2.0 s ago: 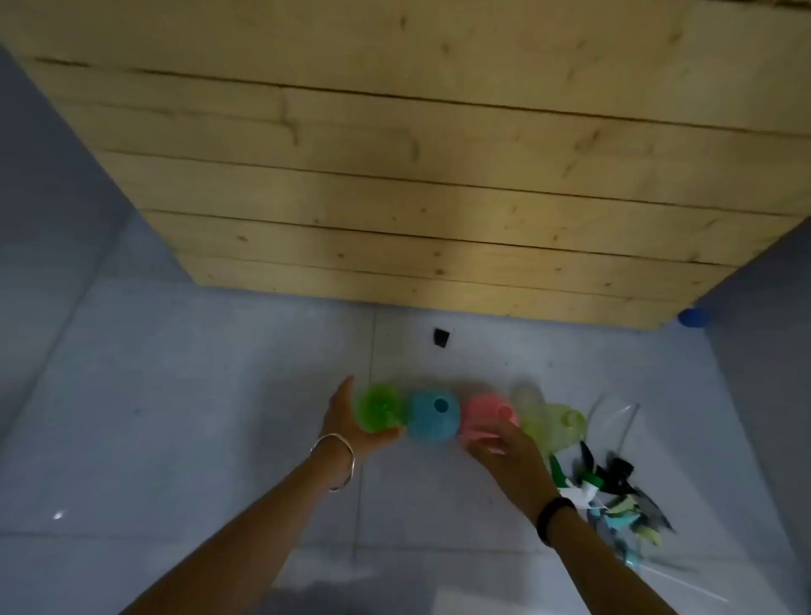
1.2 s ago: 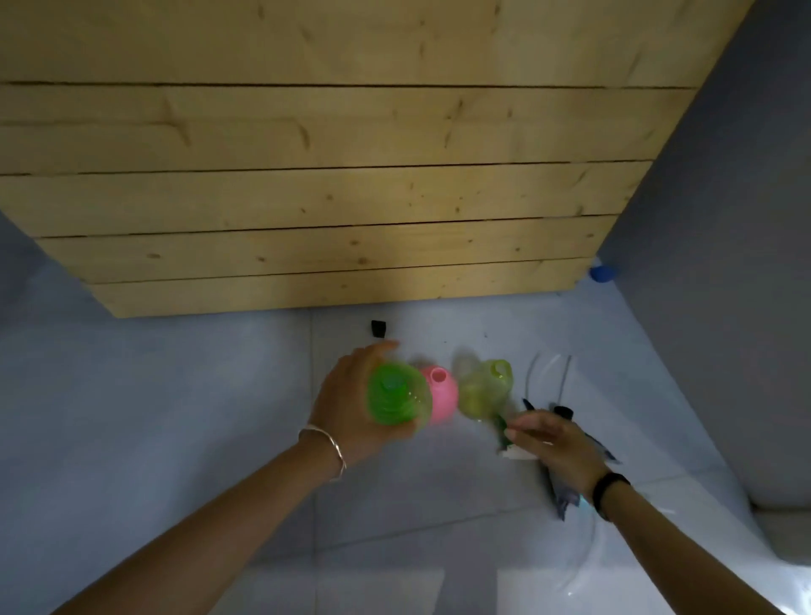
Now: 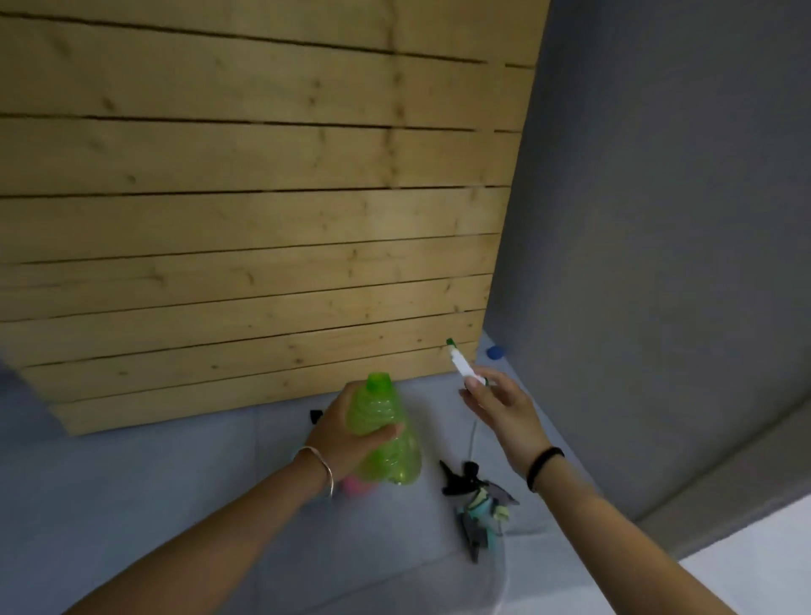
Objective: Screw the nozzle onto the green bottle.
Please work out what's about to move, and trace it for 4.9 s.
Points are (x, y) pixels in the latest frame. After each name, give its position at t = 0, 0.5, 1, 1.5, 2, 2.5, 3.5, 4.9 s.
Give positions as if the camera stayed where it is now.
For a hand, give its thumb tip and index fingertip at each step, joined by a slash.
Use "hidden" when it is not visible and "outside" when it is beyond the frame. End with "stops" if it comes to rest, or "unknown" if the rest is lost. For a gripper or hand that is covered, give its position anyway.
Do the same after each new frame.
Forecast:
green ribbed bottle: (384, 434) (331, 441) (317, 456) (320, 454) (356, 457) (373, 453) (379, 384) (383, 381)
white and green spray nozzle: (464, 364) (467, 281) (446, 279) (435, 284) (399, 339) (411, 323) (470, 281) (477, 284)
left hand: (400, 433)/(384, 393) (370, 443)/(337, 402) (357, 456)/(325, 413) (362, 454)/(329, 411) (396, 467)/(365, 412) (402, 478)/(391, 428) (350, 360)/(385, 380) (340, 348)/(380, 369)
right hand: (466, 381)/(464, 376) (482, 296)/(453, 292) (471, 306)/(423, 297) (457, 312)/(412, 309) (377, 388)/(389, 388) (391, 381)/(383, 377) (437, 319)/(419, 320) (440, 322)/(423, 322)

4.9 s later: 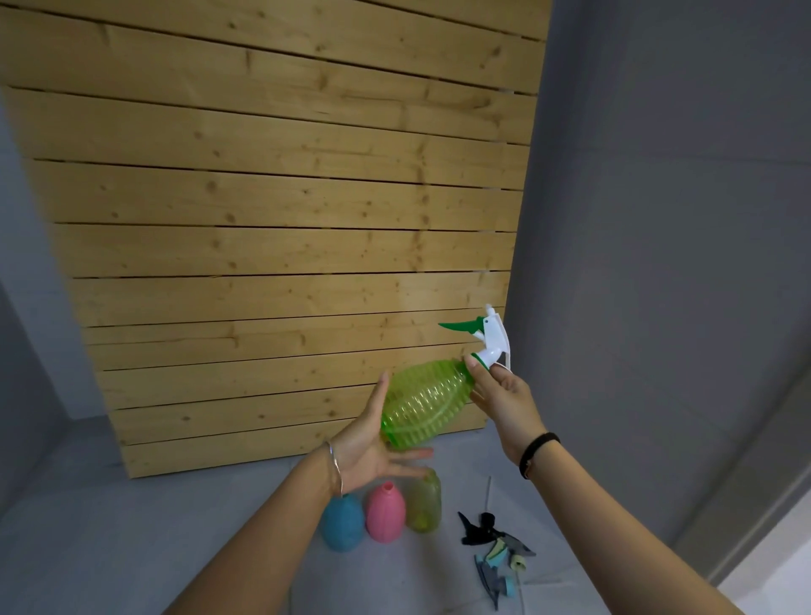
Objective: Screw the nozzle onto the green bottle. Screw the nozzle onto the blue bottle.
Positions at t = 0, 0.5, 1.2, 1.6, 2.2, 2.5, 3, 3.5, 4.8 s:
green ribbed bottle: (426, 402) (431, 417) (436, 410) (427, 410) (429, 410) (422, 412) (364, 430) (302, 481) (305, 534)
white and green spray nozzle: (489, 336) (492, 352) (476, 328) (474, 327) (462, 323) (452, 325) (366, 358) (286, 429) (299, 487)
left hand: (401, 374)/(421, 398) (441, 460)/(418, 396) (454, 426)/(421, 371) (431, 387)/(429, 380) (441, 399)/(442, 404) (433, 405)/(431, 397) (337, 373)/(354, 383) (295, 409)/(307, 431) (302, 477)/(313, 482)
right hand: (465, 360)/(453, 362) (453, 366)/(445, 366) (446, 342)/(431, 346) (440, 340)/(426, 343) (440, 338)/(426, 338) (433, 344)/(420, 339) (362, 368)/(359, 373) (299, 441)/(289, 432) (339, 498)/(339, 486)

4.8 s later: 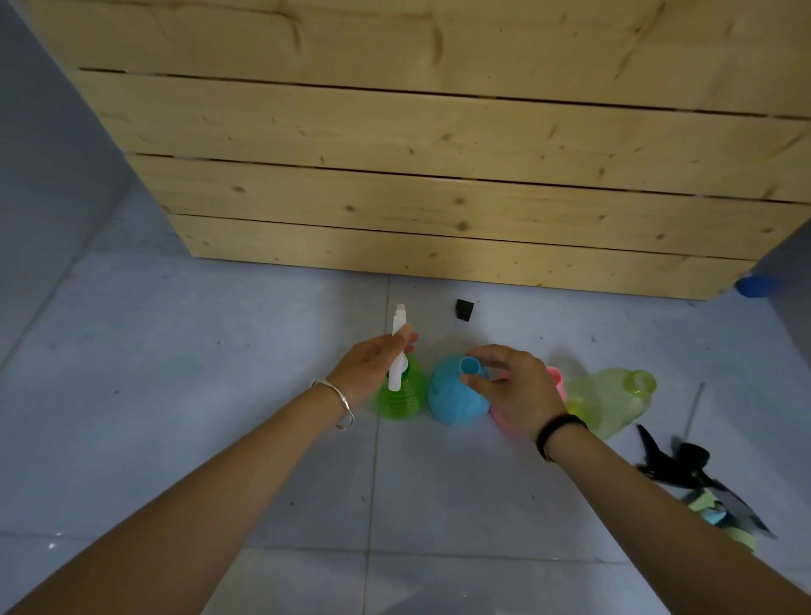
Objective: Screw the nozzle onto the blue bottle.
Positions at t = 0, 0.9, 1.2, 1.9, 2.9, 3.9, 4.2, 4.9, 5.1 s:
blue plastic bottle: (457, 391) (594, 374) (680, 459) (656, 513) outside hidden hidden hidden hidden
grey and blue spray nozzle: (712, 516) (712, 516) (712, 516) (683, 556) outside hidden hidden hidden hidden
left hand: (405, 326)/(420, 335) (644, 404)/(615, 324) (763, 493)/(721, 426) (744, 552)/(674, 478) outside unknown
right hand: (461, 372)/(462, 350) (684, 327)/(653, 322) (804, 410)/(754, 404) (698, 573)/(693, 541) outside unknown

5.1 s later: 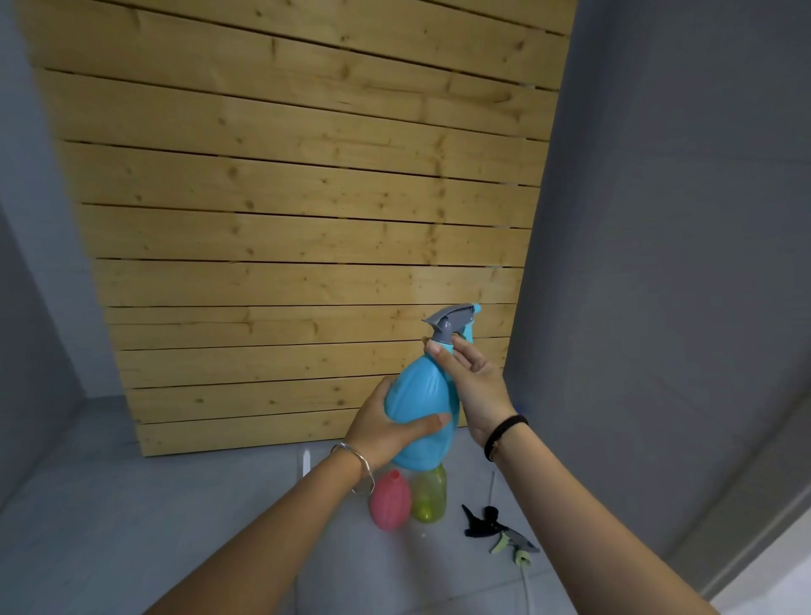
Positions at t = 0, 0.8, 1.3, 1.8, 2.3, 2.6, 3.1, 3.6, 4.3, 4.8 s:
blue plastic bottle: (422, 412) (430, 401) (430, 402) (427, 399) (424, 391) (430, 389) (425, 382) (425, 380) (435, 385) (441, 364)
grey and blue spray nozzle: (452, 322) (456, 307) (454, 309) (459, 310) (470, 311) (463, 288) (469, 298) (470, 278) (466, 290) (487, 272)
left hand: (447, 419)/(421, 383) (447, 401)/(439, 378) (441, 394)/(439, 379) (439, 393)/(427, 373) (449, 395)/(416, 366) (437, 377)/(443, 379) (449, 384)/(419, 353) (425, 366)/(445, 365) (458, 386)/(436, 355) (426, 341)/(435, 356)
right hand: (428, 344)/(436, 335) (441, 327)/(418, 330) (449, 326)/(428, 324) (444, 329)/(430, 330) (436, 325)/(439, 324) (450, 311)/(435, 301) (434, 315)/(440, 313) (444, 303)/(424, 304) (444, 311)/(437, 310) (470, 293)/(460, 291)

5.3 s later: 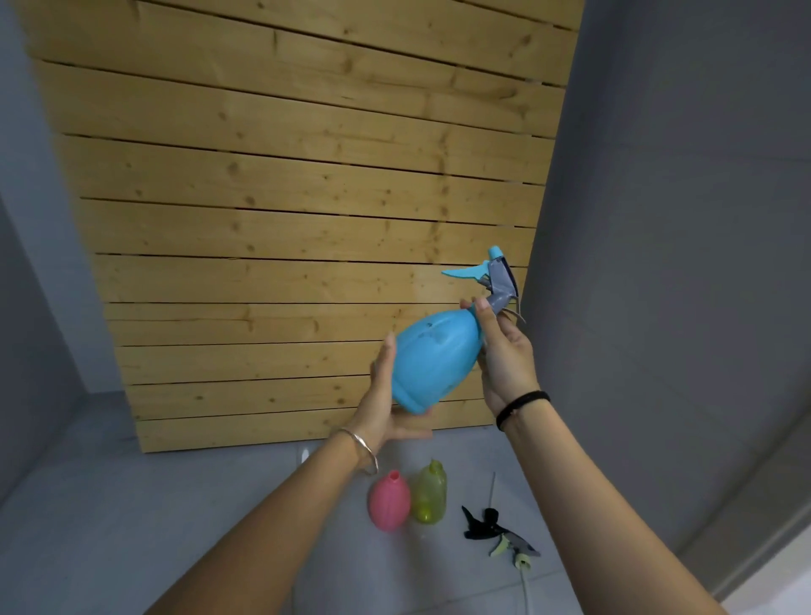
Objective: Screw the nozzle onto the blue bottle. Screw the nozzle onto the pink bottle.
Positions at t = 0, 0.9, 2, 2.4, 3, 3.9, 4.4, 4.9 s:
white and green spray nozzle: (304, 455) (304, 455) (304, 455) (304, 455) (304, 455) (306, 464) (306, 468) (308, 476)
blue plastic bottle: (435, 359) (437, 361) (380, 377) (373, 422) (348, 489) (346, 508) stops
grey and blue spray nozzle: (497, 279) (507, 287) (429, 304) (388, 364) (354, 443) (347, 466) stops
left hand: (409, 335)/(415, 351) (431, 352)/(424, 339) (343, 357)/(367, 365) (310, 411)/(305, 416) (311, 455)/(310, 479) (307, 462)/(313, 479) (306, 457)/(303, 460) (315, 435)/(293, 430)
right hand: (473, 300)/(462, 302) (483, 305)/(469, 308) (438, 298)/(406, 309) (384, 363)/(373, 375) (351, 445)/(358, 460) (342, 470)/(342, 478) (375, 462)/(377, 449) (388, 471)/(393, 461)

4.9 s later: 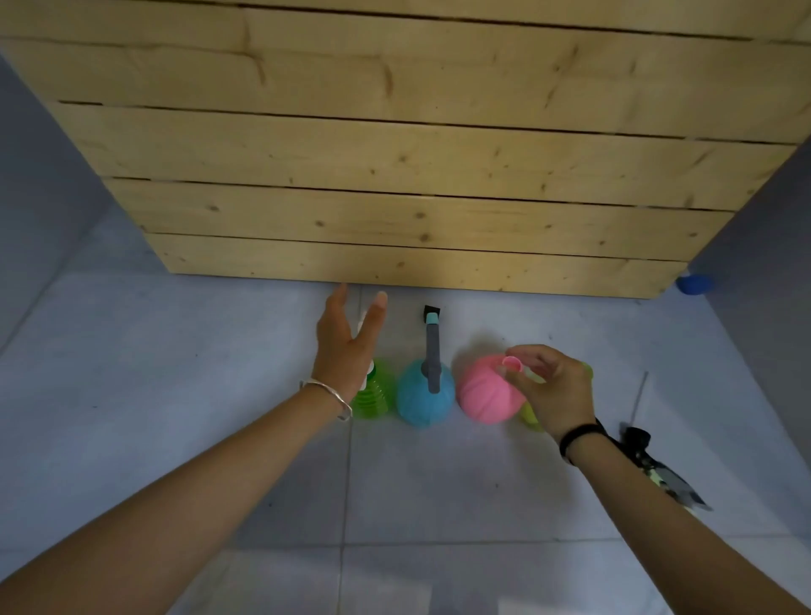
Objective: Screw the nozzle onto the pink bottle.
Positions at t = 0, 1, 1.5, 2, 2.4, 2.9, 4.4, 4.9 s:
pink plastic bottle: (490, 389) (612, 418) (594, 410) (625, 358) (745, 245) (641, 358) hidden hidden
black spray nozzle: (634, 445) (634, 445) (618, 453) (776, 349) hidden hidden hidden hidden
left hand: (378, 298)/(345, 280) (648, 467)/(625, 388) (644, 457)/(602, 380) (695, 417)/(638, 314) outside/(780, 142) unknown
right hand: (497, 367)/(506, 352) (690, 433)/(683, 414) (607, 459)/(608, 442) (768, 367)/(768, 343) unknown

